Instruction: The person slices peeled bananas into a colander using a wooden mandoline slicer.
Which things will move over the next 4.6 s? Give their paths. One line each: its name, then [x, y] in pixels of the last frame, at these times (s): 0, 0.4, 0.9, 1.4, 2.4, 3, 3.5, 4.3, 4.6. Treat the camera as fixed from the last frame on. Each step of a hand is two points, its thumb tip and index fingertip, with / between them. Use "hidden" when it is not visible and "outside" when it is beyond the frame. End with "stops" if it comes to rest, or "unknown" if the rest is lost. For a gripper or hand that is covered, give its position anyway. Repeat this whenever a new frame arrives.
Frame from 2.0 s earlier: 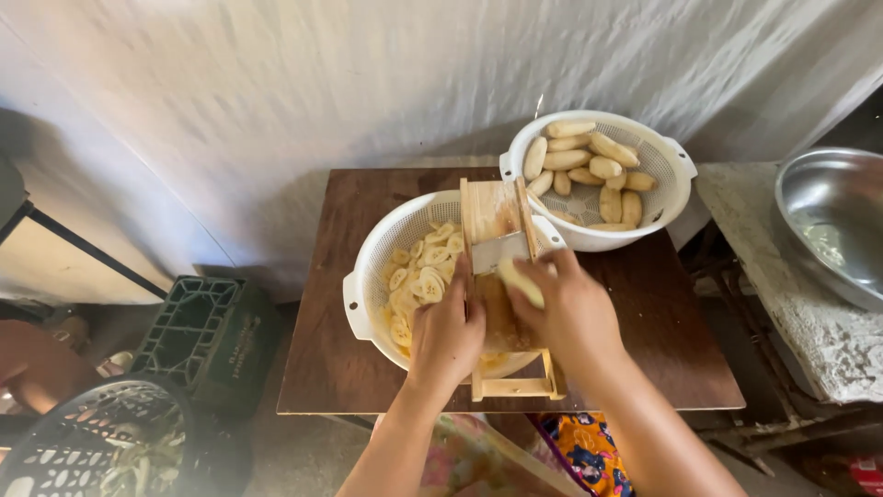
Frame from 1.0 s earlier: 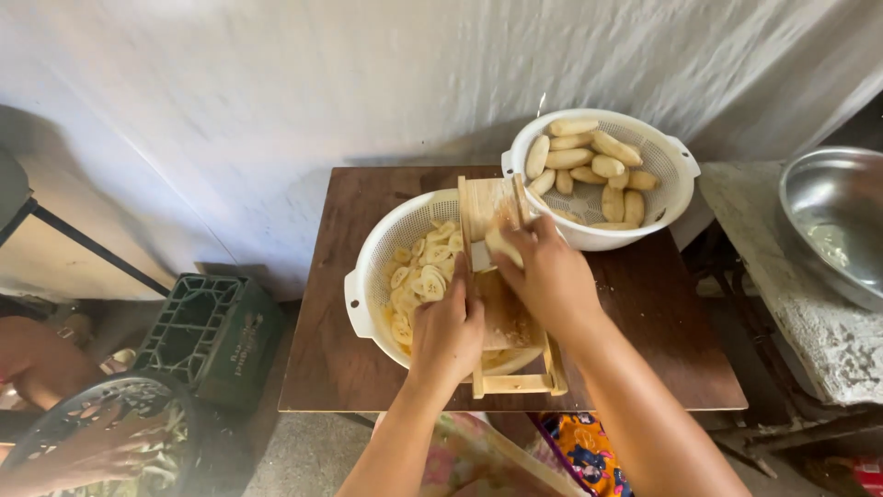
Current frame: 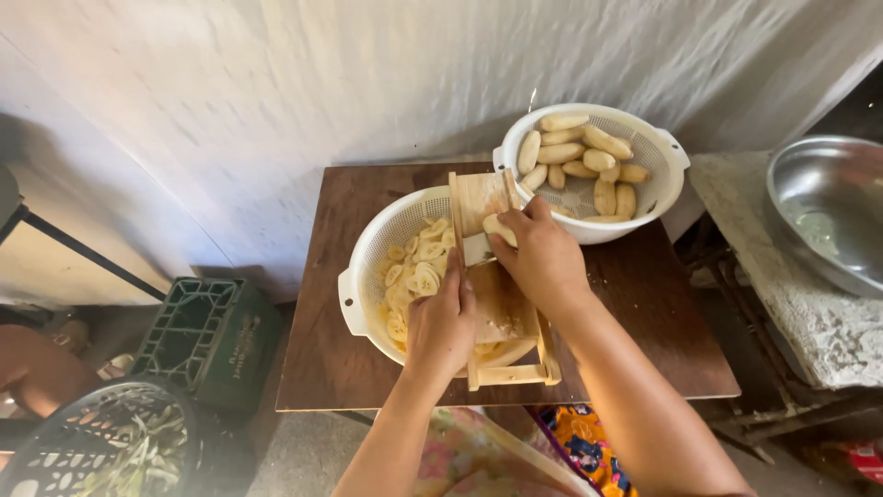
wooden mandoline slicer: [495, 275] [497, 274] [499, 274] [500, 275] [482, 253] [525, 287] stops
peeled banana: [499, 231] [503, 232] [505, 236] [509, 247] [567, 232] [540, 308] [539, 306] [528, 236] [537, 318]
left hand: [466, 285]/[453, 251] [471, 280]/[456, 249] [472, 282]/[461, 245] [475, 284]/[462, 244] [441, 266]/[451, 244] [500, 294]/[480, 254] stops
right hand: [496, 242]/[504, 225] [497, 239]/[503, 220] [502, 243]/[510, 226] [506, 261]/[512, 242] [593, 217]/[565, 214] [538, 328]/[543, 300] [536, 321]/[542, 297] [524, 246]/[530, 228] [535, 335]/[541, 310]

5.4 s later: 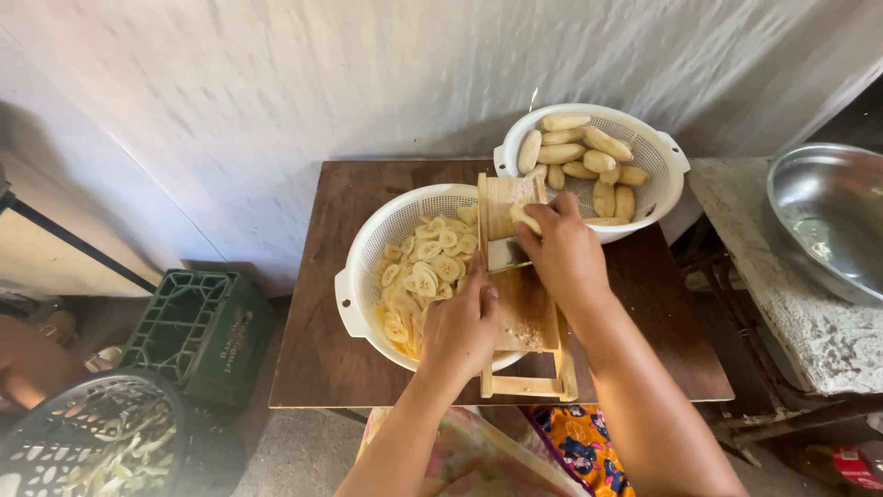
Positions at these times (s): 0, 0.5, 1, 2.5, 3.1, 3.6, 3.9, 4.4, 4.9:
wooden mandoline slicer: [520, 282] [519, 279] [524, 276] [526, 280] [523, 282] [456, 259] [423, 245] [411, 241] [407, 240]
peeled banana: [526, 218] [526, 222] [535, 241] [544, 313] [539, 274] [555, 252] [413, 397] [443, 345] [443, 345]
left hand: [490, 290]/[476, 252] [489, 291]/[473, 255] [493, 288]/[477, 246] [499, 295]/[483, 255] [493, 300]/[478, 257] [424, 259]/[434, 228] [392, 245]/[414, 227] [384, 251]/[406, 227] [380, 252]/[399, 231]
right hand: [520, 226]/[529, 209] [524, 232]/[532, 215] [529, 250]/[539, 236] [541, 321]/[548, 299] [533, 281]/[544, 266] [583, 241]/[563, 247] [431, 404]/[422, 378] [497, 292]/[488, 271] [509, 288]/[514, 276]

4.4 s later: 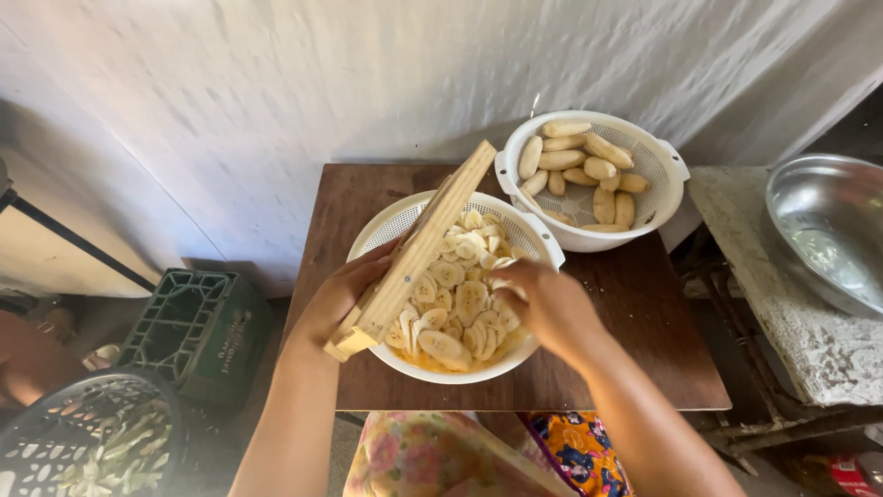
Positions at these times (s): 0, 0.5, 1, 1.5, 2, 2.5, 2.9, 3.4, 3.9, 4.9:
wooden mandoline slicer: [414, 253] [410, 252] [412, 251] [414, 251] [414, 253] [409, 246] [443, 238] [488, 245] [489, 245] [450, 249]
left hand: [387, 261]/[409, 239] [384, 263]/[403, 243] [385, 260]/[404, 240] [387, 265]/[407, 243] [389, 262]/[408, 241] [387, 278]/[408, 272] [438, 252]/[459, 266] [474, 269]/[461, 254] [474, 270]/[462, 251] [447, 286]/[450, 302]
right hand: [497, 302]/[489, 282] [510, 299]/[515, 287] [508, 280]/[498, 275] [511, 283]/[509, 268] [528, 271]/[524, 262] [443, 359]/[438, 334] [495, 293]/[488, 273] [549, 287]/[517, 260] [546, 288]/[506, 263] [471, 274]/[470, 255]

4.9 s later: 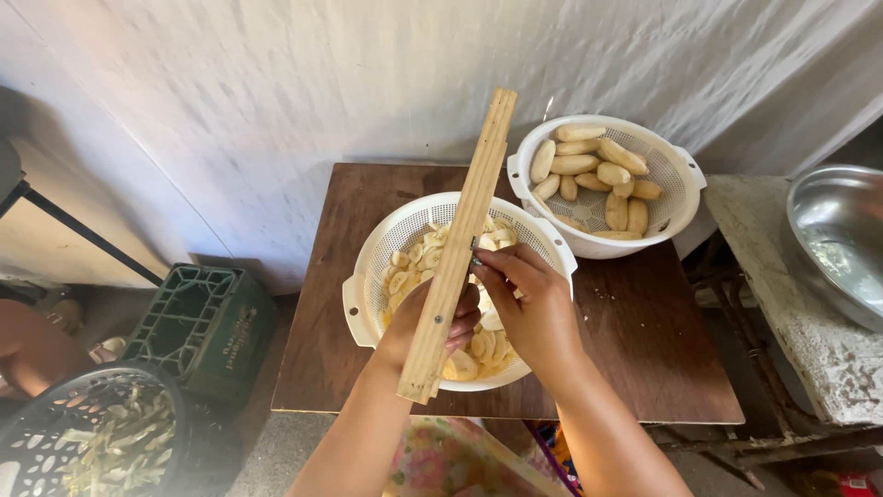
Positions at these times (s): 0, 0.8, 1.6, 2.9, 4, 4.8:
wooden mandoline slicer: [459, 246] [442, 216] [502, 288] [503, 298] [501, 289] [506, 287]
peeled banana: [459, 363] hidden [507, 317] [510, 250] [515, 251] [528, 272]
left hand: [454, 283]/[457, 300] [416, 219]/[415, 213] [476, 292]/[460, 257] [477, 303]/[461, 266] [476, 296]/[457, 260] [481, 293]/[463, 258]
right hand: [480, 273]/[480, 253] [449, 353]/[457, 354] [509, 343]/[506, 290] [517, 272]/[510, 237] [513, 268]/[514, 234] [525, 291]/[526, 255]

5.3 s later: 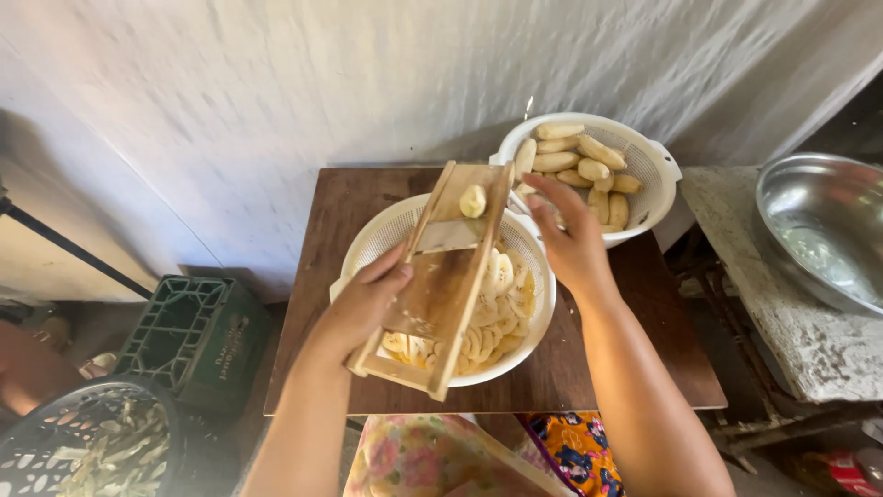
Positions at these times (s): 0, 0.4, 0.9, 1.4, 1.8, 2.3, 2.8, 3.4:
wooden mandoline slicer: [441, 273] [416, 262] [419, 268] [426, 270] [423, 270] [474, 296] [493, 297] [493, 293]
peeled banana: [473, 202] [450, 183] [452, 189] [460, 191] [459, 188] [500, 226] [510, 264] [499, 285]
left hand: [409, 268]/[409, 239] [381, 257]/[384, 230] [386, 259]/[389, 235] [392, 261]/[395, 238] [392, 260]/[400, 234] [448, 298]/[440, 266] [470, 297]/[449, 258] [462, 303]/[449, 269]
right hand: [524, 204]/[524, 180] [493, 275]/[491, 249] [508, 259]/[510, 261] [520, 267]/[514, 255] [436, 395]/[428, 380] [567, 303]/[546, 283] [512, 286]/[509, 251] [504, 304]/[502, 269]

